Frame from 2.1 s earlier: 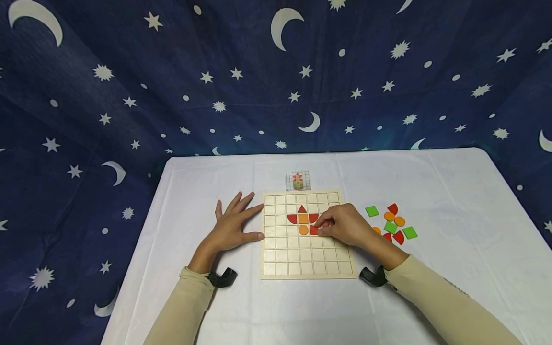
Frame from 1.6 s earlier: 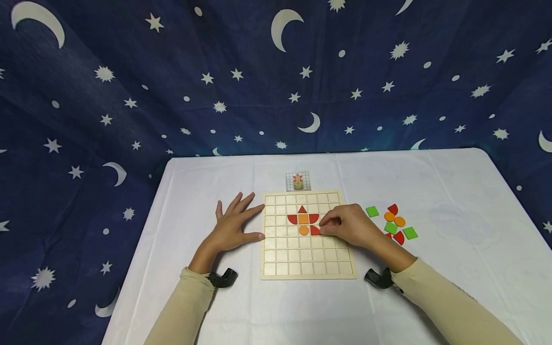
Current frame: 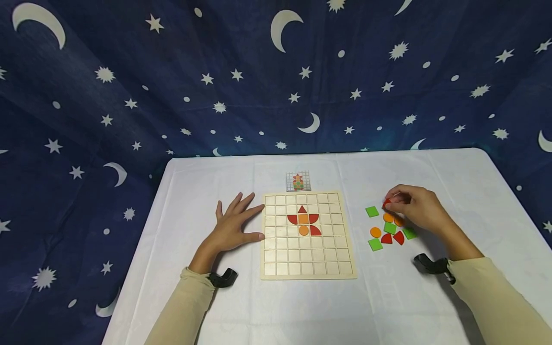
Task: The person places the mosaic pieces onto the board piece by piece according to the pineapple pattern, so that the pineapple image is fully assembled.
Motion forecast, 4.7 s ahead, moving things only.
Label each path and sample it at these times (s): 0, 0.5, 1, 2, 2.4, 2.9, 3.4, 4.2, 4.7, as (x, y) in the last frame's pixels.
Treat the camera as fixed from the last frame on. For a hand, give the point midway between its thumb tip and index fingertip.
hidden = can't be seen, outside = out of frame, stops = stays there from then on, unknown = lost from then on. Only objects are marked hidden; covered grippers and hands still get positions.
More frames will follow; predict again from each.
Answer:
red quarter-circle tile: (388, 202) (332, 205) (301, 222) (292, 232) stops
right hand: (388, 205) (332, 206) (303, 220) (295, 231) (296, 233) (301, 232) (341, 221) (389, 216) (385, 216)

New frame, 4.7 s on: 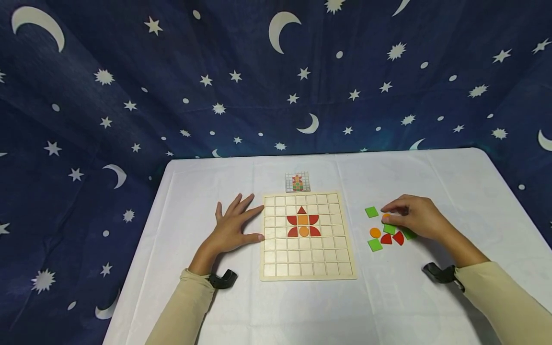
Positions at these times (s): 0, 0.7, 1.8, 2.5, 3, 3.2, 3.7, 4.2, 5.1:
green square tile: (371, 212) (373, 212) (312, 243) (305, 244) stops
right hand: (385, 216) (378, 215) (316, 243) (309, 245) (312, 246) (312, 246) (351, 221) (389, 216) (391, 219)

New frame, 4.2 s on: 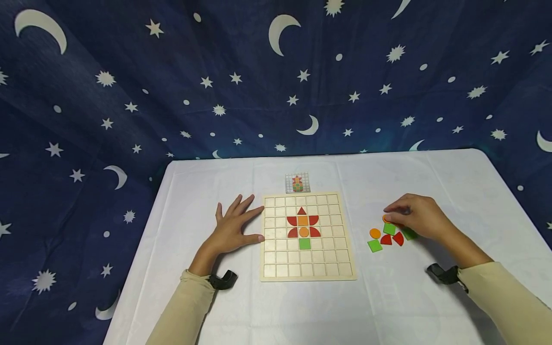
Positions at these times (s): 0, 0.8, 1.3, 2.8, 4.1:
orange round tile: (386, 218) (388, 218) (369, 220) (317, 243) (316, 243)
right hand: (389, 217) (390, 219) (369, 222) (322, 242) (323, 246)

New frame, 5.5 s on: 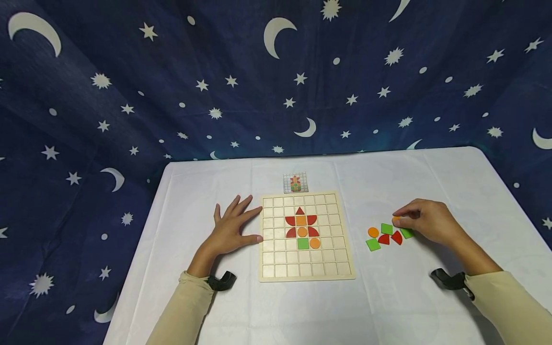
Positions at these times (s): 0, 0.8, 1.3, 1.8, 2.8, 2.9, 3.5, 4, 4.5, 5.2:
orange round tile: (397, 220) (367, 216) (320, 230) (300, 238) (292, 245) stops
orange round tile: (373, 232) (373, 232) (373, 232) (373, 232) (373, 232) (373, 232) (373, 232) (373, 232) (373, 231) (368, 222)
right hand: (397, 220) (366, 219) (322, 232) (299, 239) (294, 245) (294, 247) (300, 246) (352, 233) (373, 237) (366, 227)

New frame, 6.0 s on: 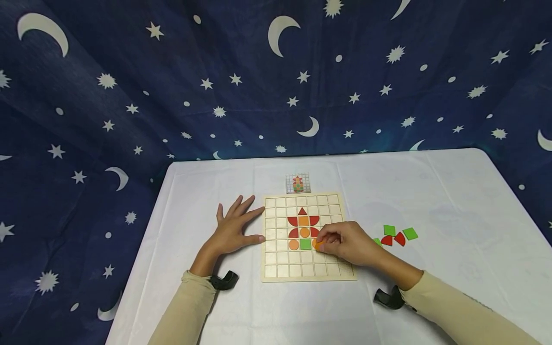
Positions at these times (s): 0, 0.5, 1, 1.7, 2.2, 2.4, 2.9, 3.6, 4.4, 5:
orange round tile: (319, 245) (308, 255) stops
green square tile: (389, 230) (389, 230) (389, 230) (389, 230) (389, 230) (389, 230) (389, 230) (389, 230) (334, 250) (320, 257)
right hand: (321, 249) (311, 258) (307, 259) (311, 261) (338, 243) (355, 234) (384, 228) (388, 234) (336, 252) (323, 258)

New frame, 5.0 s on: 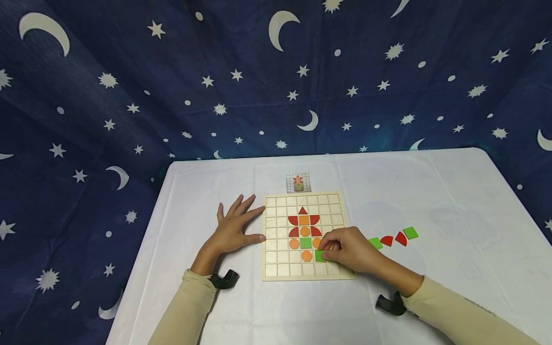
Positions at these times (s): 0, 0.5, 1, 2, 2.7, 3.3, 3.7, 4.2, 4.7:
green square tile: (376, 243) (376, 243) (376, 243) hidden (375, 243) (368, 234) (342, 236) (310, 246) (295, 255)
right hand: (323, 257) (321, 256) (322, 257) (347, 247) (376, 248) (368, 240) (343, 237) (314, 247) (298, 257)

